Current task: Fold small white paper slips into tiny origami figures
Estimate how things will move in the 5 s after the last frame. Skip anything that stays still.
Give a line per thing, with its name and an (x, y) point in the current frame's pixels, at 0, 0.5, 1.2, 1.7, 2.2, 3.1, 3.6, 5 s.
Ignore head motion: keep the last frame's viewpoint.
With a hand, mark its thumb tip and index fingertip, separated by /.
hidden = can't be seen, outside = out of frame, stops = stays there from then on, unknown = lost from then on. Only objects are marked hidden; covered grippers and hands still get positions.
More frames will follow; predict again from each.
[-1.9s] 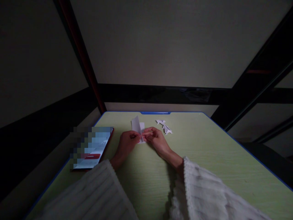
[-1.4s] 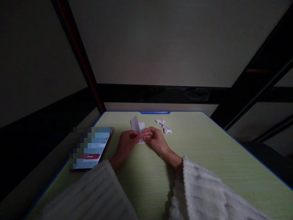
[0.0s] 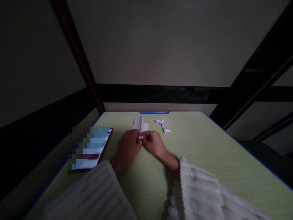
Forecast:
white paper slip: (145, 130) (161, 121) (164, 126) (152, 143) (150, 142) (161, 147) stops
thin stack of white paper slips: (139, 126) (145, 131) (137, 129) (132, 129) stops
left hand: (137, 139)/(139, 136) (140, 139)/(142, 140) (142, 141)/(144, 140) (148, 134)/(148, 137) (148, 137)/(146, 139) (159, 153)/(161, 154) (158, 144)/(159, 146) (158, 144)/(156, 151)
right hand: (144, 140)/(138, 138) (163, 130)/(162, 127) (169, 136)/(168, 132) (163, 151)/(160, 148) (160, 157)/(159, 153) (165, 141)/(168, 144) stops

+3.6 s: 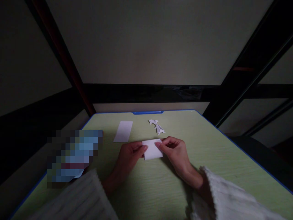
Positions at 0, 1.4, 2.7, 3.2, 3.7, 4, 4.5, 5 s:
left hand: (150, 147)/(151, 148) (149, 146)/(148, 155) (150, 151)/(150, 159) (149, 149)/(148, 158) (148, 147)/(148, 155) (149, 147)/(148, 155) (149, 147)/(149, 155) (143, 143)/(145, 149)
right hand: (156, 143)/(161, 148) (155, 144)/(161, 148) (156, 145)/(167, 140) (153, 147)/(160, 139) (151, 149)/(154, 152) (150, 149)/(153, 152) (150, 151)/(153, 152) (153, 144)/(157, 151)

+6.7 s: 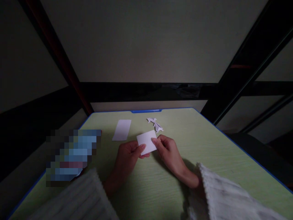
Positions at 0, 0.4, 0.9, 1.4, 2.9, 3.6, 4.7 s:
white paper slip: (147, 142) (147, 141) (144, 139) (150, 173) (147, 161) (137, 144) (142, 146)
left hand: (147, 145)/(149, 148) (145, 143)/(147, 147) (146, 145)/(146, 148) (151, 157)/(148, 164) (146, 146)/(138, 157) (134, 137)/(131, 144) (139, 139)/(137, 147)
right hand: (152, 138)/(158, 149) (158, 134)/(162, 151) (154, 139)/(155, 145) (151, 156)/(156, 160) (152, 149)/(155, 158) (147, 152)/(144, 146) (149, 152)/(146, 146)

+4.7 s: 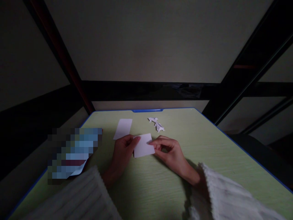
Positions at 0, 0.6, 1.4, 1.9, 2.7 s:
white paper slip: (144, 145) (148, 143) (150, 142) stops
left hand: (140, 138)/(138, 146) (145, 141)/(145, 147) (150, 143)/(149, 140) (150, 143)/(150, 143) (149, 143)/(150, 144)
right hand: (150, 151)/(147, 146) (153, 142)/(153, 147) stops

